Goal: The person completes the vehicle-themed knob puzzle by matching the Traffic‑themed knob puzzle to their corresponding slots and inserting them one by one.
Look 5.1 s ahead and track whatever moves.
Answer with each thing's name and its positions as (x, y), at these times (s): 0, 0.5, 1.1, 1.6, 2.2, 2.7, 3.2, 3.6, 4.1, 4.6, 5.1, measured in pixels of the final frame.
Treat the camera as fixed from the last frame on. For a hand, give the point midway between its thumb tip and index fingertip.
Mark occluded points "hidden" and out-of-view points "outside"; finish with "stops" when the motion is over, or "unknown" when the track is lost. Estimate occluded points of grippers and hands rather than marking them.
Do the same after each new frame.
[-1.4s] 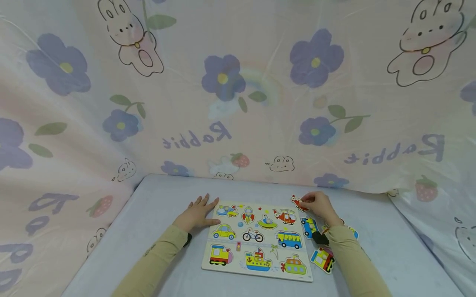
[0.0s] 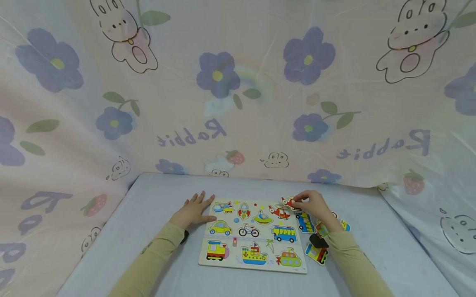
red helicopter puzzle piece: (291, 203) (283, 209) (281, 211) stops
right hand: (296, 204) (287, 208) (283, 211) (283, 211) (282, 212) (282, 212) (287, 209) (301, 202) (317, 201) (320, 204) (320, 205)

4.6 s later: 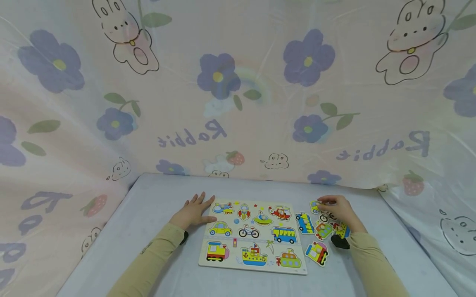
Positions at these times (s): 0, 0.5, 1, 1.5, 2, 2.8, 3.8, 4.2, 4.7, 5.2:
yellow car puzzle piece: (318, 206) (317, 207) (316, 206) (308, 204) (291, 207) (258, 216) (231, 222) (225, 226) (221, 228) (220, 229)
right hand: (321, 205) (320, 206) (320, 204) (313, 202) (293, 207) (261, 214) (233, 222) (226, 225) (223, 228) (221, 229)

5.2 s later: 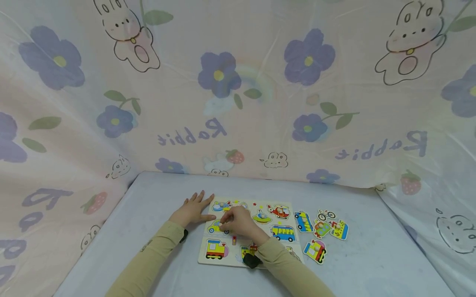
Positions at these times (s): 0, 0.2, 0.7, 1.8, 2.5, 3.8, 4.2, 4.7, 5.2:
bicycle puzzle piece: (326, 214) (326, 214) (326, 214) (326, 214) (327, 214) (301, 216) (285, 220) (268, 223) (252, 226)
right hand: (221, 227) (222, 227) (253, 215) (324, 210) (328, 215) (302, 216) (286, 221) (268, 225) (253, 226)

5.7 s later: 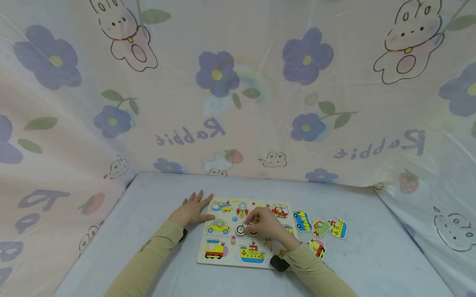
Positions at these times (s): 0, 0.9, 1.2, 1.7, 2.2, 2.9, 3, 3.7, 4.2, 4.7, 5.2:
right hand: (246, 229) (247, 231) (247, 229) (260, 222) (277, 218) (307, 220) (309, 220) (306, 222) (307, 221) (307, 216) (308, 217)

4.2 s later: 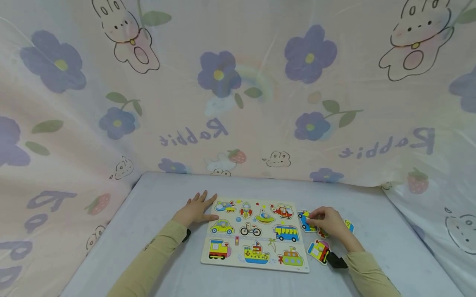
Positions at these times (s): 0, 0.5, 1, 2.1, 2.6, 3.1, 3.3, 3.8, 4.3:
blue bus puzzle piece: (306, 221) (309, 217) (310, 218) (305, 218) (296, 225) (287, 229) stops
right hand: (311, 222) (312, 217) (313, 218) (309, 217) (300, 225) (291, 229) (289, 230) stops

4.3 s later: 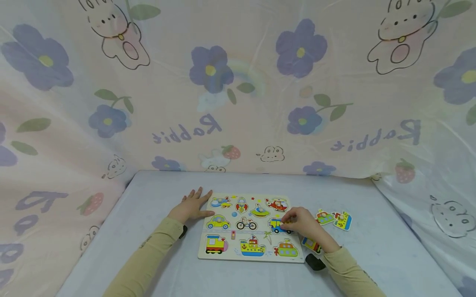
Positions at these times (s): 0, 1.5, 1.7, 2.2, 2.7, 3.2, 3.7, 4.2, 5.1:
red and yellow train puzzle piece: (312, 244) (312, 244) (312, 244) (313, 243) (313, 243) (309, 239) (289, 235) (266, 232) (230, 241)
right hand: (283, 226) (314, 233) (317, 237) (315, 242) (317, 242) (314, 237) (292, 234) (269, 233) (232, 241)

